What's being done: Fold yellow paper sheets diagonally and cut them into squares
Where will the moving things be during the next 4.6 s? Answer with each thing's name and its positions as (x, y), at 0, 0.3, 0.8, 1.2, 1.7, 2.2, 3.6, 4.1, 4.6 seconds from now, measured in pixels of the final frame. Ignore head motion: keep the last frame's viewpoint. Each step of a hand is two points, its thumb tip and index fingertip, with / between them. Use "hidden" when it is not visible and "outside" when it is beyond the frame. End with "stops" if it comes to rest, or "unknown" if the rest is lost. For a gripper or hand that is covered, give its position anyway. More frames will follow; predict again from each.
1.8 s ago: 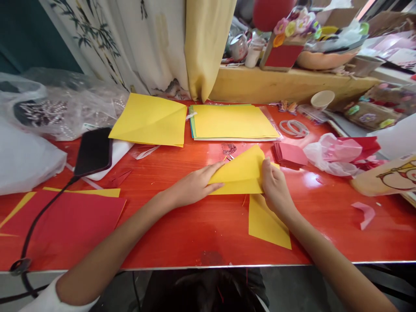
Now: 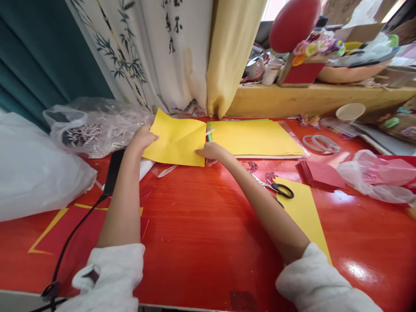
stack of yellow and red paper squares: (178, 141) (174, 99) (183, 108) (187, 116) (199, 111) (204, 118) (220, 90) (218, 92) (219, 96)
right hand: (194, 152)/(201, 158) (201, 122)/(207, 123) (210, 116)/(207, 113) (209, 118)/(207, 117) (231, 95)/(227, 97) (234, 92)/(225, 91) (260, 92)/(255, 93) (258, 92)/(252, 92) (255, 96)/(251, 97)

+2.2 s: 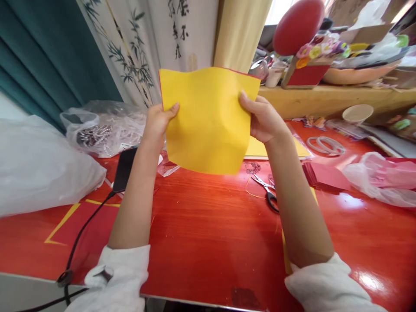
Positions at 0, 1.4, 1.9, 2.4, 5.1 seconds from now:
stack of yellow and red paper squares: (208, 120) (224, 95) (221, 97) (223, 101) (260, 121)
right hand: (237, 95)/(228, 94) (262, 94)/(257, 95) (260, 95)/(255, 95) (257, 98)/(253, 99) (278, 100)/(270, 103)

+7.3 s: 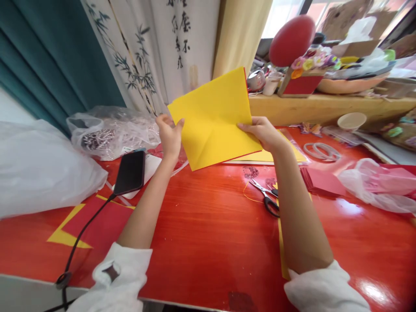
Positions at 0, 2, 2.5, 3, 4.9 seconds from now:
stack of yellow and red paper squares: (214, 120) (182, 142) (184, 145) stops
yellow paper offcut strip: (282, 234) (282, 234) (282, 234) (282, 234) (325, 233)
pile of red and yellow paper offcuts: (96, 224) (96, 224) (96, 224) (96, 224) (92, 250)
left hand: (187, 114)/(166, 104) (164, 147)/(161, 146) unknown

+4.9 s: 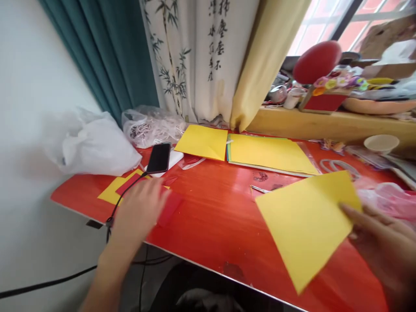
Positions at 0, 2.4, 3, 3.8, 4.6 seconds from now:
yellow paper offcut strip: (309, 221) (149, 195) (150, 197) (174, 205) hidden
pile of red and yellow paper offcuts: (140, 196) (141, 192) (140, 191) (174, 202) (229, 181)
black smartphone with cable: (159, 158) (159, 158) (159, 155) (139, 149) (139, 149)
left hand: (167, 195)/(162, 187) (142, 172)/(119, 173) (169, 168)/(155, 152) unknown
right hand: (335, 207)/(337, 206) (163, 196)/(159, 195) (168, 198)/(162, 194) (204, 203)/(201, 202) (258, 185)/(258, 176)

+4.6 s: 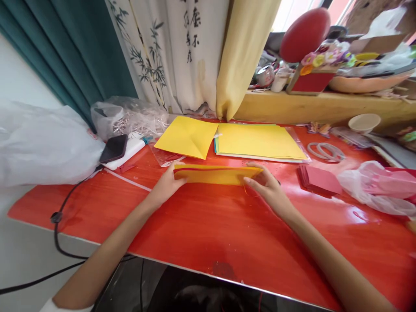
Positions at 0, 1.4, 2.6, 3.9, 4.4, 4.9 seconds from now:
pile of red and yellow paper offcuts: (216, 175) (199, 175) (143, 168) stops
left hand: (190, 175)/(188, 163) (179, 167)/(179, 162) (165, 155)/(165, 139) unknown
right hand: (246, 177)/(246, 167) (230, 179)/(229, 175) (310, 254)/(285, 234) (265, 155)/(265, 150) (268, 154)/(265, 150) (296, 133)/(291, 129)

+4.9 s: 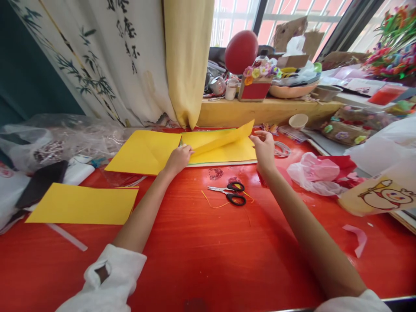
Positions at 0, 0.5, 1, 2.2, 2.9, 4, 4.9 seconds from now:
left hand: (194, 155)/(193, 150) (205, 161)/(203, 159) (204, 161)/(204, 160) (203, 156)/(201, 157) (202, 152)/(200, 152) (215, 165)/(220, 162) (219, 170)/(225, 168)
right hand: (249, 138)/(246, 134) (222, 151)/(218, 153) (223, 156)/(222, 156) (223, 155)/(222, 156) (223, 154)/(220, 155) (226, 149)/(218, 154) (229, 150)/(213, 154)

